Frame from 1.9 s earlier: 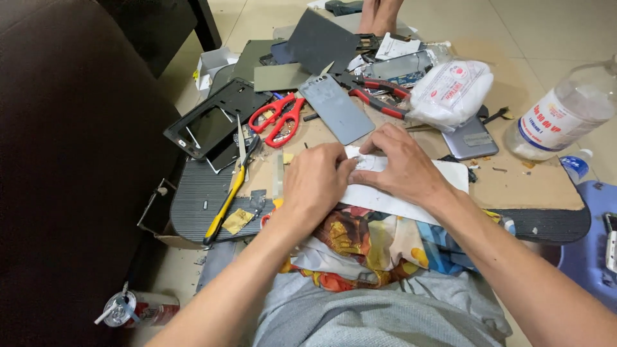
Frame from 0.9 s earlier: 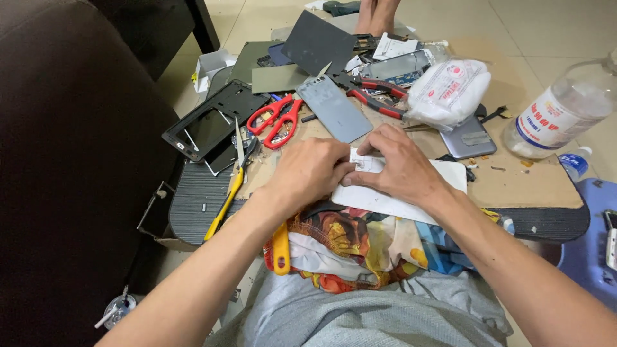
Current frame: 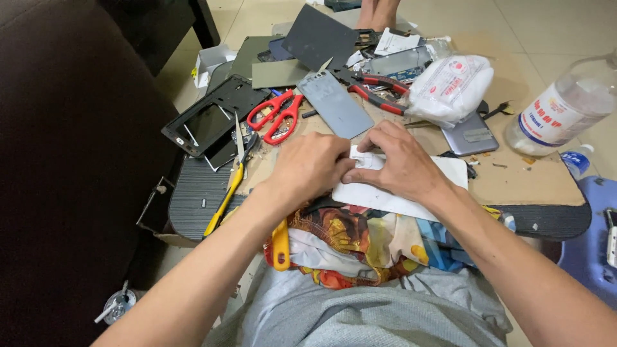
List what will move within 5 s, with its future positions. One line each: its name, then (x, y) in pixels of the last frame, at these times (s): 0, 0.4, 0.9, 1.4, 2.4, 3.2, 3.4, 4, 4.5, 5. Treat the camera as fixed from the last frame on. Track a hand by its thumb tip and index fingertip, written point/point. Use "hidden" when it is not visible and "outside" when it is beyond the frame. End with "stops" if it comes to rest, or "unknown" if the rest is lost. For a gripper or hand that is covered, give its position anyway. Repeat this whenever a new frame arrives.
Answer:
small thin metal blade: (353, 160) (347, 164) (345, 167) (344, 170) (340, 169) (340, 168) (341, 168) (342, 171) hidden hidden
left hand: (345, 161)/(338, 163) (339, 167)/(334, 171) (336, 171)/(335, 172) (336, 174)/(329, 177) (330, 175)/(323, 181) (335, 175)/(331, 177) (337, 174)/(333, 177) (334, 176)/(327, 182) (330, 174)/(332, 182) (330, 180)/(336, 182)
right hand: (342, 178)/(361, 151) (345, 174)/(359, 150) (346, 176)/(358, 150) (344, 179)/(357, 151) (358, 165)/(352, 152) (357, 162)/(355, 167) (355, 162)/(355, 167) (355, 175)/(355, 148) stops

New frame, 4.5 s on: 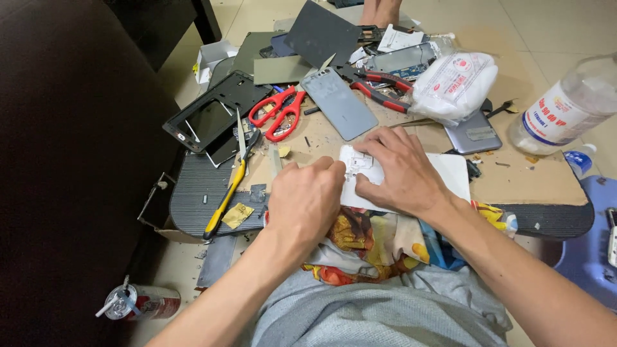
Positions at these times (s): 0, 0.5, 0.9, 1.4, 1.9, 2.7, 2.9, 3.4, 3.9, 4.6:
left hand: (332, 174)/(334, 182) (332, 180)/(338, 182) (329, 174)/(339, 177) (331, 175)/(337, 176) (332, 177)/(332, 184) (330, 174)/(329, 182) (330, 172)/(330, 180) (336, 168)/(328, 169) (329, 169)/(328, 176) (331, 166)/(331, 174)

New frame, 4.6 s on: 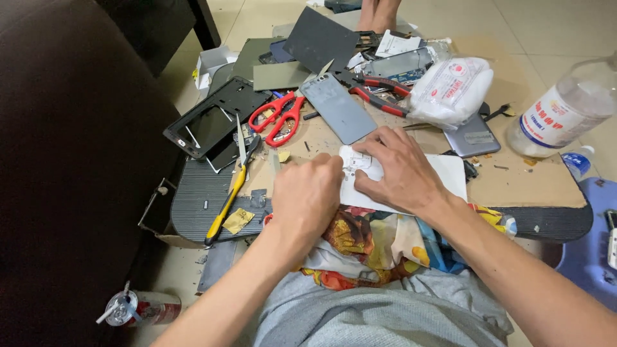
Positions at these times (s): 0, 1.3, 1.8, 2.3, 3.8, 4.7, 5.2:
left hand: (330, 169)/(330, 177) (335, 168)/(330, 171) (340, 166)/(332, 168) (328, 162)/(323, 164) (342, 170)/(334, 175) (341, 167)/(337, 172) (332, 155)/(328, 159)

